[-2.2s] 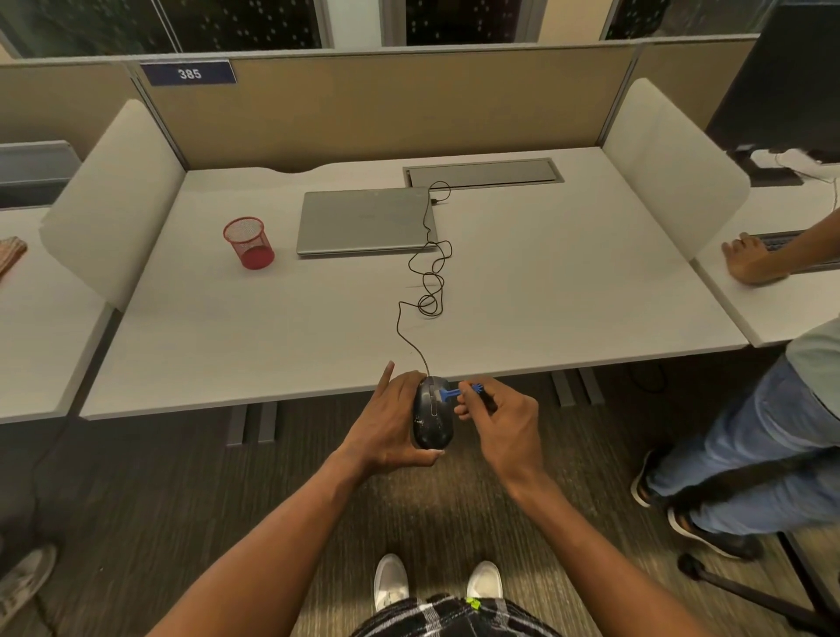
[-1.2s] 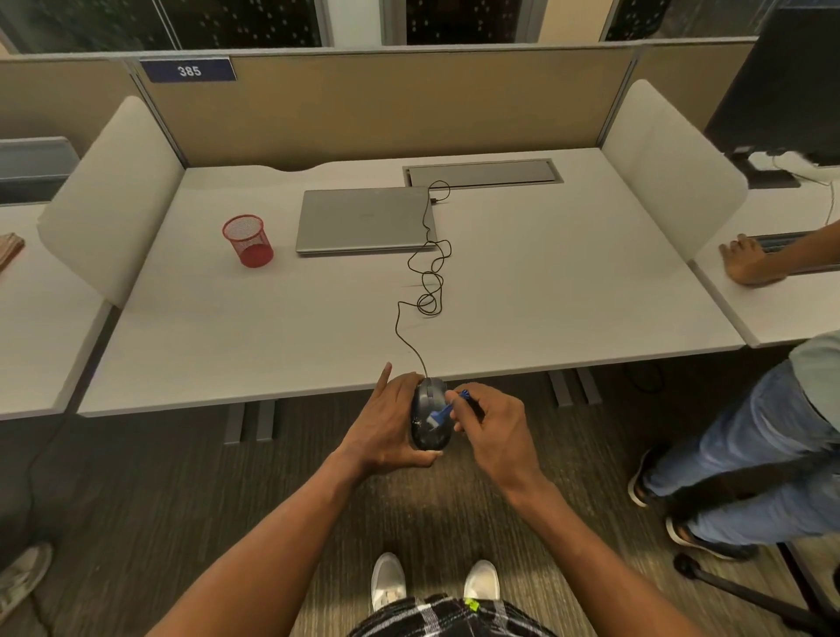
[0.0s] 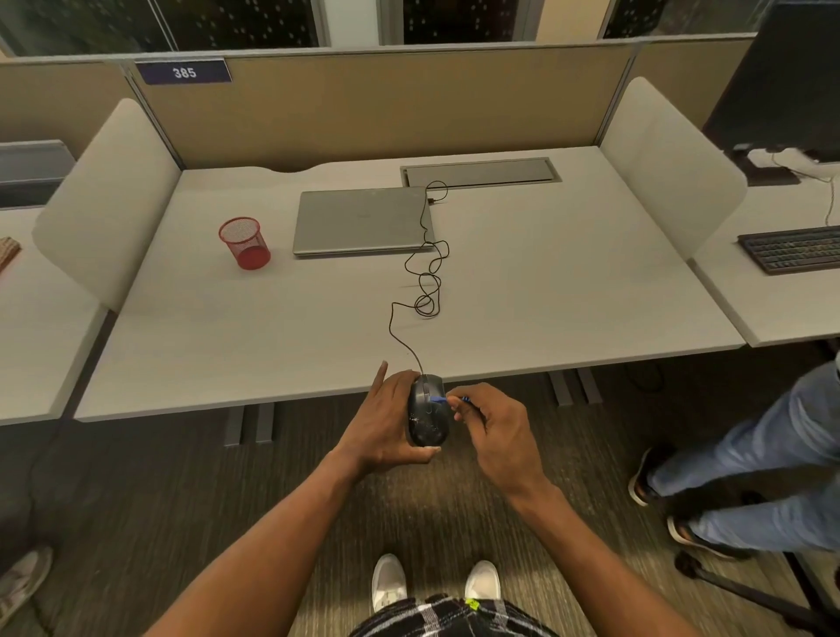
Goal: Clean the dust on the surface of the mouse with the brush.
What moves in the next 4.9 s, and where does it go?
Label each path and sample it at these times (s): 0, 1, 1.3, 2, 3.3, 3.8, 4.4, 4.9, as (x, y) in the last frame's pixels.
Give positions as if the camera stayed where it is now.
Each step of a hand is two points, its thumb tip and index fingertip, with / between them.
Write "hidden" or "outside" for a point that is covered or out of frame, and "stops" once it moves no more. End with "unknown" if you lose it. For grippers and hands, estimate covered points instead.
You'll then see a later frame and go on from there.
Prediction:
black wired mouse: (428, 410) (428, 405) (428, 402) (427, 401) (417, 397) (420, 399) stops
small blue brush: (453, 399) (430, 410) (425, 419) (446, 417) (454, 438) (460, 431) (449, 394) (431, 391)
right hand: (458, 402)/(448, 400) (436, 427)/(422, 410) (430, 426)/(416, 416) (459, 420)/(444, 412) (467, 443)/(452, 433) (467, 426)/(456, 429) (460, 404)/(447, 393) (445, 408)/(429, 391)

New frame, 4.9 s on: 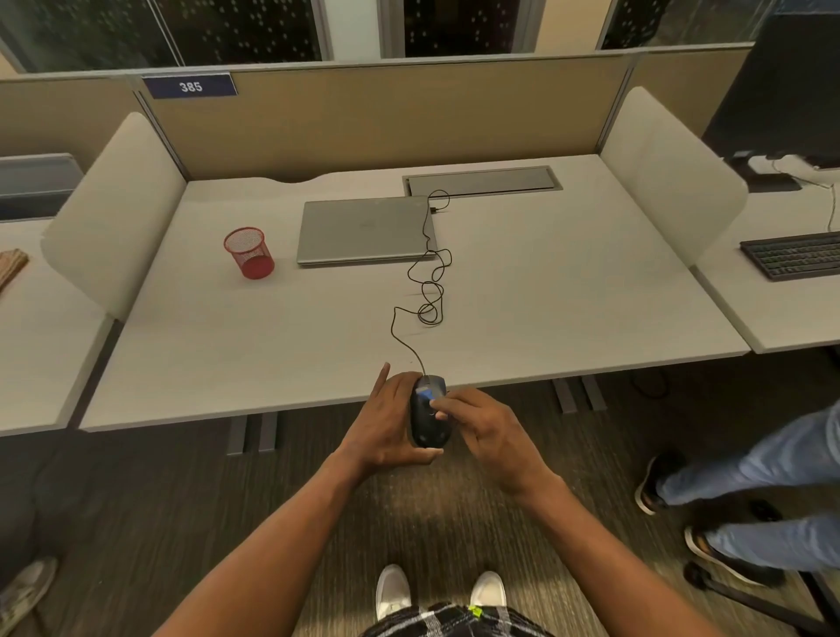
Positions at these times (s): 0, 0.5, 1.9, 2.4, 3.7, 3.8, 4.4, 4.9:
black wired mouse: (429, 411) (431, 411) (431, 429) (433, 422) (439, 436) (436, 435) (425, 430) (412, 423)
small blue brush: (434, 401) (450, 390) (461, 434) (475, 449) (455, 431) (454, 448) (423, 433) (402, 441)
left hand: (446, 449)/(423, 374) (446, 449)/(425, 375) (448, 470)/(430, 390) (453, 463)/(429, 385) (454, 478)/(438, 398) (453, 479)/(436, 398) (441, 472)/(426, 394) (423, 466)/(413, 391)
right hand: (449, 417)/(433, 400) (461, 386)/(454, 389) (472, 424)/(462, 427) (491, 443)/(475, 442) (465, 435)/(451, 433) (466, 440)/(454, 440) (438, 443)/(424, 435) (417, 469)/(400, 449)

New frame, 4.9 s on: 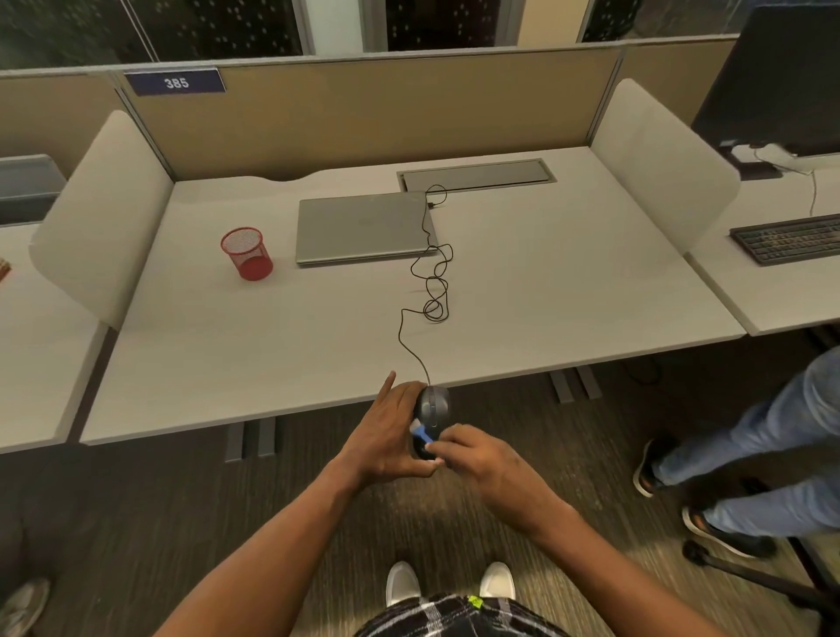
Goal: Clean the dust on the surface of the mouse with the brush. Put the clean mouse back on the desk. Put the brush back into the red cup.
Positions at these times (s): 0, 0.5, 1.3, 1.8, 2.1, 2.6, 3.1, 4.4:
black wired mouse: (432, 419) (413, 414) (405, 407) (402, 356) (405, 332) stops
small blue brush: (427, 437) (447, 449) (431, 415) (454, 383) (466, 355) (477, 336) (494, 330) (249, 209)
left hand: (447, 461)/(431, 387) (432, 452)/(412, 380) (420, 442)/(402, 378) (418, 381)/(393, 329) (420, 357)/(396, 311) (422, 348)/(401, 308) (423, 349)/(398, 306) (320, 320)/(309, 304)
right hand: (444, 464)/(425, 445) (464, 454)/(447, 446) (445, 423)/(431, 415) (463, 382)/(451, 380) (476, 354)/(465, 352) (486, 336)/(477, 333) (504, 339)/(504, 329) (257, 197)/(256, 195)

